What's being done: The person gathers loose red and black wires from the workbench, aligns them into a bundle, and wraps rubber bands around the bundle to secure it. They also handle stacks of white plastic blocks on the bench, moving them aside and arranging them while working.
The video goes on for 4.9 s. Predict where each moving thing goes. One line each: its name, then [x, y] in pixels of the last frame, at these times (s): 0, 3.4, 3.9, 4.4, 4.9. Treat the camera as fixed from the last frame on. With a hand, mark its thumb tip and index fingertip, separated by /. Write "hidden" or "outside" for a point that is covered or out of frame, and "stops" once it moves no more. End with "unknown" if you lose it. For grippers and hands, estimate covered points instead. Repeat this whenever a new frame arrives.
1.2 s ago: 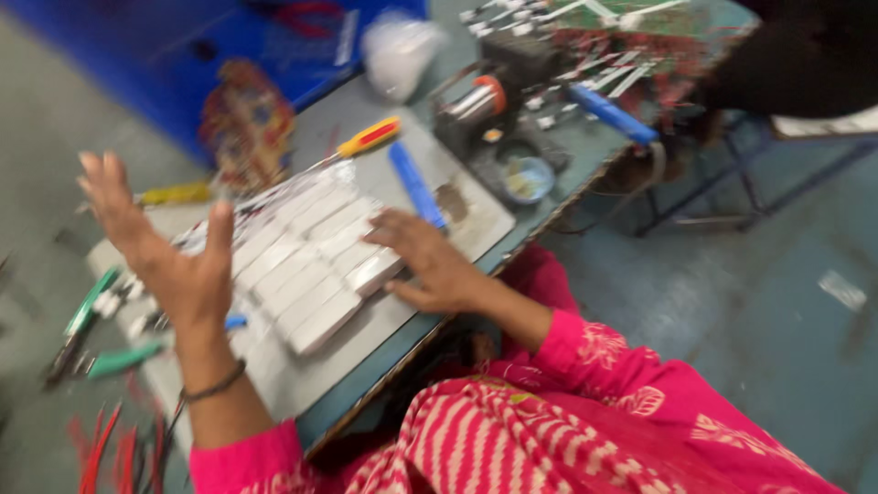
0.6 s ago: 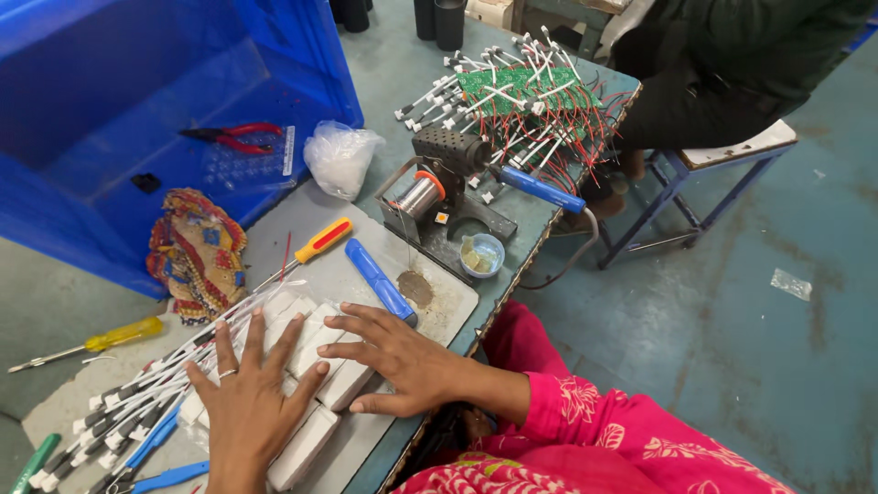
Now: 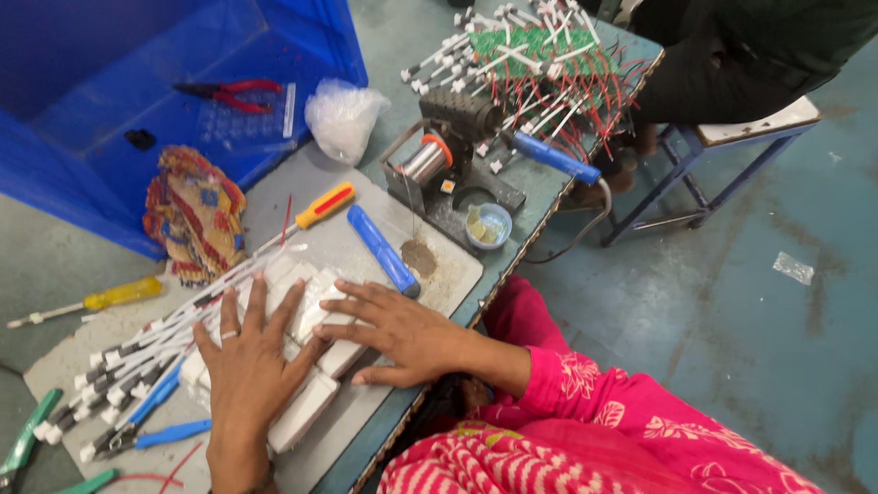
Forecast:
right hand: [355, 385]/[319, 331] [384, 360]/[356, 317] [390, 349]/[362, 308] [395, 330]/[370, 297] [391, 325]/[365, 292]

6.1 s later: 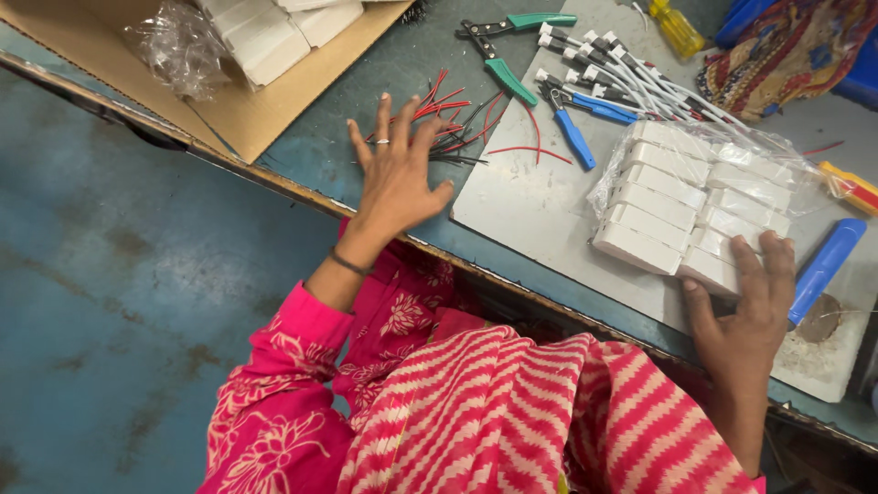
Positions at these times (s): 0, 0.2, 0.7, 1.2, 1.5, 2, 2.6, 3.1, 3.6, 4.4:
bundle of red and black wires: [439, 126] [444, 123] [429, 101] [422, 107] [423, 112] [428, 84] [416, 78] [411, 57] [534, 228] [502, 344]
left hand: [448, 183]/[440, 123] [464, 154]/[433, 76] [444, 127]/[411, 72] [436, 154]/[417, 72] [418, 153]/[394, 124] [402, 103]/[403, 83] [401, 93]/[394, 84] [405, 60]/[407, 61] [533, 234]/[536, 235] [489, 360]/[496, 366]
right hand: [690, 284]/[733, 250] [688, 285]/[733, 245] [688, 284]/[732, 243] [687, 283]/[729, 249] [687, 284]/[730, 249] [682, 284]/[728, 250] [681, 288]/[726, 250] [672, 291]/[734, 243] [641, 200]/[645, 127] [452, 291]/[420, 280]

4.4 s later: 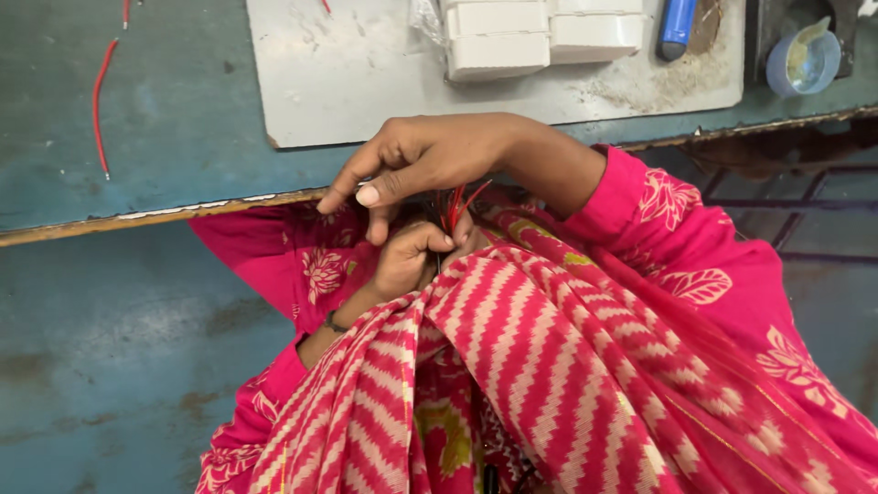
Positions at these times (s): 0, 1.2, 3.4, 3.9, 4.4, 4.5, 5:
bundle of red and black wires: [450, 220] [253, 58] hidden hidden outside outside outside
left hand: [448, 240]/[458, 241] [229, 13]/[279, 28] unknown
right hand: [366, 201]/[327, 211] [584, 19]/[555, 16] unknown

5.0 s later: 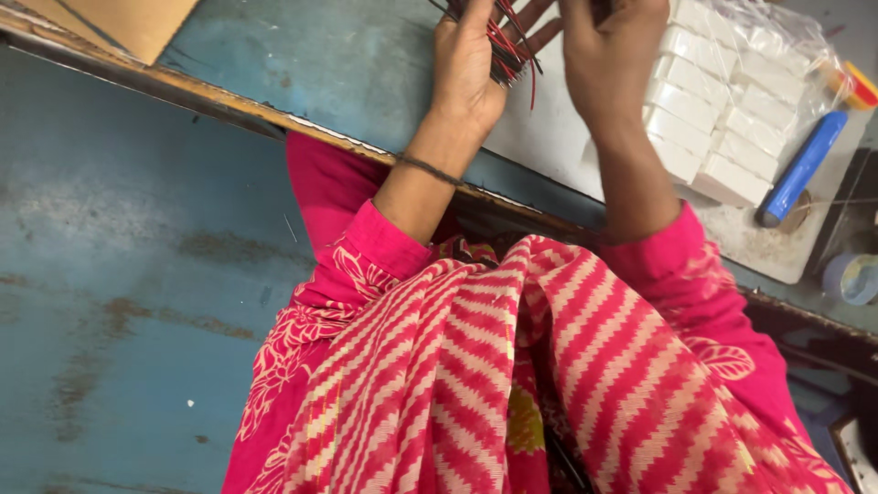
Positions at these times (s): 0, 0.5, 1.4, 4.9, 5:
bundle of red and black wires: [499, 34] [489, 39] [477, 23] [553, 144] [566, 149]
plastic-wrapped pack of white blocks: [720, 103] [720, 103] [720, 103] [652, 151] [645, 143]
left hand: outside outside [502, 7]/[513, 24] [547, 192]/[600, 113] [565, 192]/[623, 107]
right hand: outside [506, 27]/[509, 10] [528, 19]/[529, 0] unknown

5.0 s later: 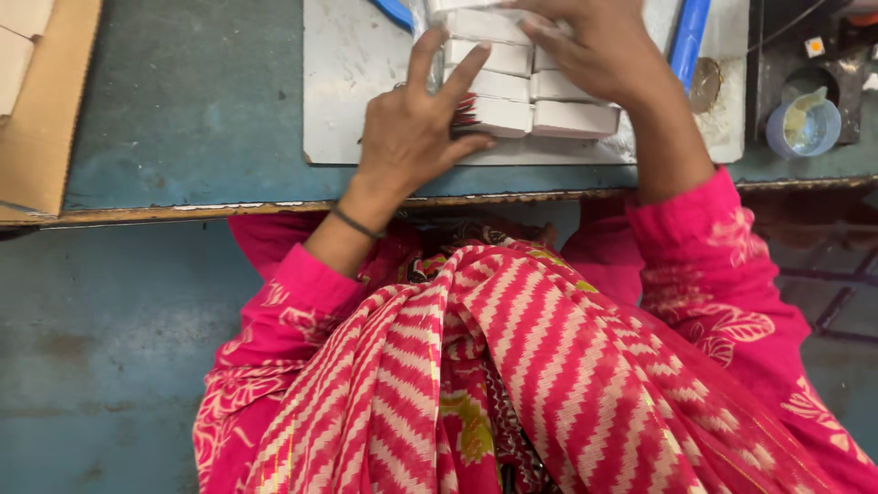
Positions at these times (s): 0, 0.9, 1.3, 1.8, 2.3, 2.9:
bundle of red and black wires: [461, 110] [462, 106] [463, 125] [461, 140] [468, 142] [471, 137]
plastic-wrapped pack of white blocks: [528, 69] [502, 20] [511, 23] [504, 26] [505, 17] [507, 17]
left hand: [489, 151]/[485, 44] [481, 127]/[490, 56] [484, 165]/[505, 89] [468, 107]/[485, 86] [473, 131]/[491, 100] [477, 116]/[476, 103]
right hand: [535, 30]/[543, 16] [532, 118]/[527, 64] [528, 133]/[532, 63] [521, 126]/[527, 63] [526, 109]/[528, 61] [527, 99]/[532, 53]

